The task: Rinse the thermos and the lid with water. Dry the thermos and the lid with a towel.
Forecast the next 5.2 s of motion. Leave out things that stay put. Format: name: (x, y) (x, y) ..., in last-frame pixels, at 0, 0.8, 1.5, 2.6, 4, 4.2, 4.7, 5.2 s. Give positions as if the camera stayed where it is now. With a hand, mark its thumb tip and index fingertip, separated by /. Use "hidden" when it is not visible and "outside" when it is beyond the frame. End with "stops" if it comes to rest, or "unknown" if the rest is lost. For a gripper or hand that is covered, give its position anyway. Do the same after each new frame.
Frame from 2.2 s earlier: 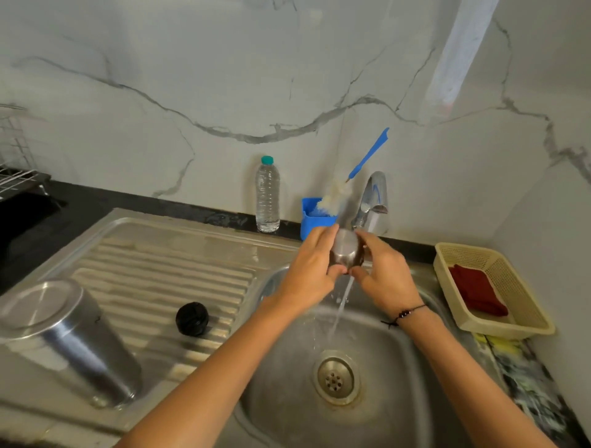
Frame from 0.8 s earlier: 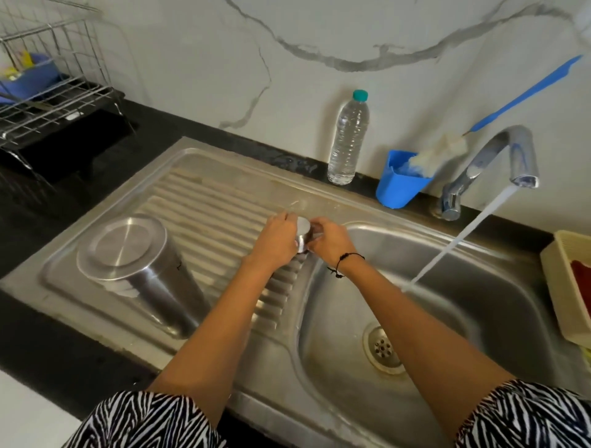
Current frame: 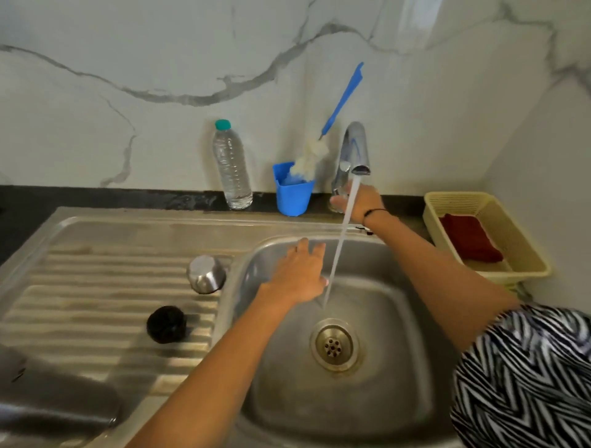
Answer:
steel thermos: (51, 397) (51, 397) (51, 397) (51, 397) (267, 344) (262, 350) (259, 307) (254, 290)
red towel: (470, 237) (470, 237) (446, 232) (214, 336) (262, 245) (259, 252) (266, 310) (289, 351)
left hand: (327, 277)/(324, 237) (359, 289)/(353, 252) (400, 309)/(388, 274) outside (238, 289)/(287, 289) (236, 295)/(286, 297) (244, 271)/(290, 284) (226, 269)/(269, 266)
right hand: (331, 198)/(342, 202) (429, 185)/(420, 179) (457, 249)/(454, 226) (213, 385)/(203, 315) (269, 285)/(247, 247) (270, 292)/(241, 242) (276, 354)/(232, 303) (301, 388)/(246, 360)

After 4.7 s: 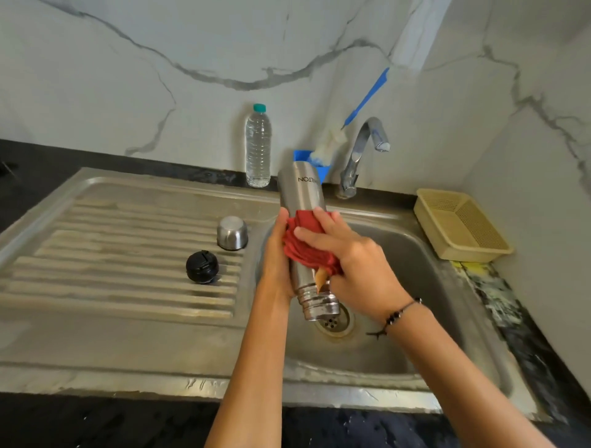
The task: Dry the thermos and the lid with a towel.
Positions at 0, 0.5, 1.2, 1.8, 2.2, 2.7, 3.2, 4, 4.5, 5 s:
steel thermos: (307, 236) (290, 235) (294, 241) (289, 235) (298, 224) (301, 235) (287, 229) (305, 238) (292, 232) (300, 238)
red towel: (308, 242) (326, 269) (287, 177) (319, 257) (330, 163) (294, 176) (316, 259) (300, 162) (302, 241) (342, 174)
left hand: (290, 212)/(331, 221) (269, 215)/(298, 223) (281, 209)/(305, 216) (279, 214)/(305, 231) (275, 203)/(305, 208) (272, 213)/(300, 213) (275, 223)/(294, 228) (289, 205)/(312, 210) (277, 217)/(307, 226) (282, 203)/(307, 221)
right hand: (323, 267)/(293, 223) (345, 287)/(309, 258) (298, 190)/(281, 162) (335, 283)/(302, 248) (345, 169)/(322, 145) (305, 192)/(283, 160) (326, 285)/(301, 245) (305, 176)/(289, 152) (314, 268)/(288, 236) (354, 184)/(333, 161)

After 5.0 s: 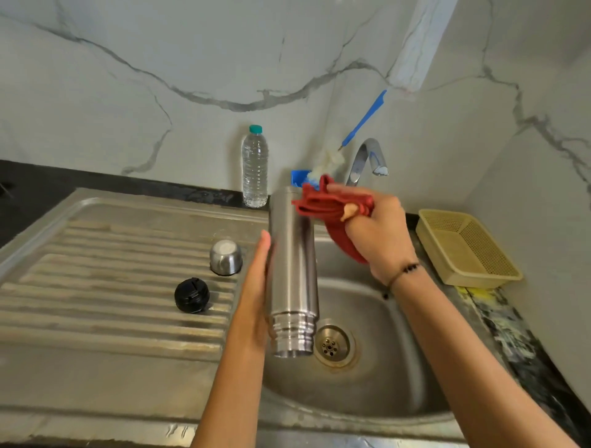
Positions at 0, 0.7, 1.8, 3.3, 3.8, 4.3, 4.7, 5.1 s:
steel thermos: (293, 268) (294, 278) (300, 285) (300, 286) (293, 274) (286, 262) (289, 280) (283, 264)
red towel: (332, 208) (297, 245) (305, 203) (296, 225) (290, 313) (299, 187) (284, 211) (291, 283)
left hand: (273, 232)/(301, 248) (282, 239)/(307, 244) (291, 243)/(311, 253) (280, 241)/(305, 245) unknown
right hand: (348, 213)/(326, 189) (304, 268)/(287, 228) (317, 222)/(298, 186) (304, 244)/(283, 209) (302, 345)/(274, 305) (316, 202)/(295, 172) (289, 231)/(271, 199) (299, 305)/(272, 264)

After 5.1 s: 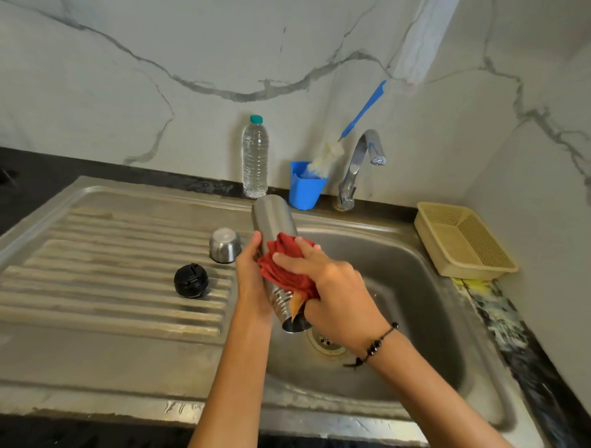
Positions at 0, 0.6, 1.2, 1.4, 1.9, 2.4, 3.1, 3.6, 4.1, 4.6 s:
red towel: (287, 266) (313, 172) (287, 229) (291, 260) (320, 176) (279, 194) (297, 271) (292, 176) (295, 250) (322, 267)
left hand: (267, 233)/(302, 242) (265, 212)/(291, 230) (276, 215)/(304, 217) (258, 222)/(298, 237) (253, 208)/(296, 213) (269, 216)/(295, 222) (254, 226)/(280, 234) (273, 211)/(299, 220) (278, 219)/(304, 232) (265, 215)/(283, 225)
right hand: (294, 287)/(269, 248) (330, 191)/(307, 161) (296, 253)/(274, 218) (302, 286)/(277, 244) (338, 185)/(312, 160) (286, 210)/(270, 177) (308, 295)/(280, 260) (303, 192)/(287, 161) (307, 277)/(283, 236) (335, 282)/(309, 250)

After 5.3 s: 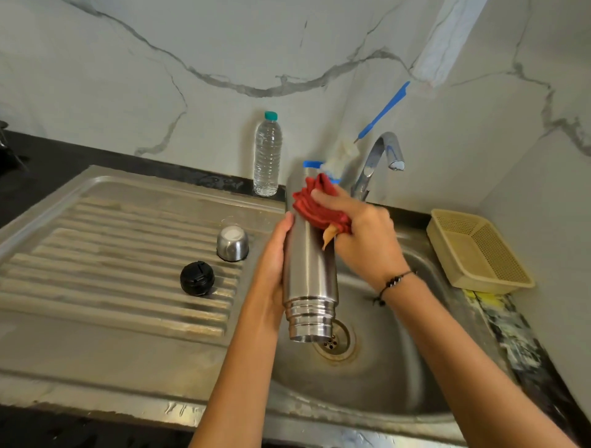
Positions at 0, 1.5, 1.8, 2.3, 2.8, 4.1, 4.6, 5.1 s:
steel thermos: (309, 259) (294, 259) (282, 245) (312, 249) (306, 260) (324, 263) (310, 260) (311, 262)
red towel: (319, 206) (300, 247) (308, 285) (329, 166) (314, 248) (351, 169) (356, 166) (330, 165)
left hand: (299, 217)/(323, 231) (282, 225)/(304, 228) (262, 227)/(295, 239) (303, 207)/(321, 226) (297, 232)/(328, 241) (334, 225)/(326, 200) (311, 223)/(313, 216) (313, 210)/(309, 201)
right hand: (328, 228)/(310, 192) (307, 275)/(288, 238) (320, 311)/(294, 266) (346, 183)/(326, 149) (321, 276)/(299, 231) (359, 199)/(342, 158) (360, 196)/(347, 147) (334, 193)/(317, 151)

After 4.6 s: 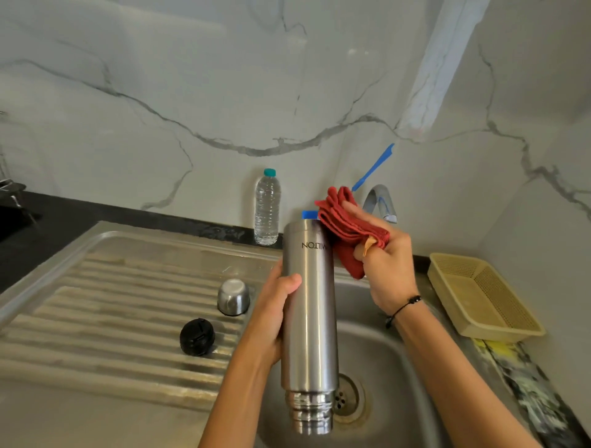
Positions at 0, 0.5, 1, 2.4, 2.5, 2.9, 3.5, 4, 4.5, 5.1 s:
steel thermos: (309, 319) (310, 323) (310, 324) (296, 342) (298, 340) (306, 331) (297, 338) (297, 334) (293, 348) (303, 338)
red towel: (349, 224) (325, 226) (338, 224) (294, 230) (303, 227) (327, 227) (310, 231) (300, 228) (322, 243) (321, 236)
left hand: (309, 282)/(311, 273) (310, 272)/(307, 258) (304, 269)/(323, 283) (301, 264)/(306, 251) (292, 267)/(308, 263) (292, 259)/(305, 265) (288, 272)/(314, 270) (272, 254)/(304, 270) (293, 283)/(313, 281) (277, 252)/(302, 258)
right hand: (356, 253)/(340, 208) (330, 251)/(311, 214) (343, 253)/(326, 208) (309, 255)/(292, 204) (313, 246)/(306, 199) (337, 253)/(324, 199) (326, 255)/(307, 207) (317, 249)/(293, 201) (337, 267)/(311, 221) (335, 253)/(314, 206)

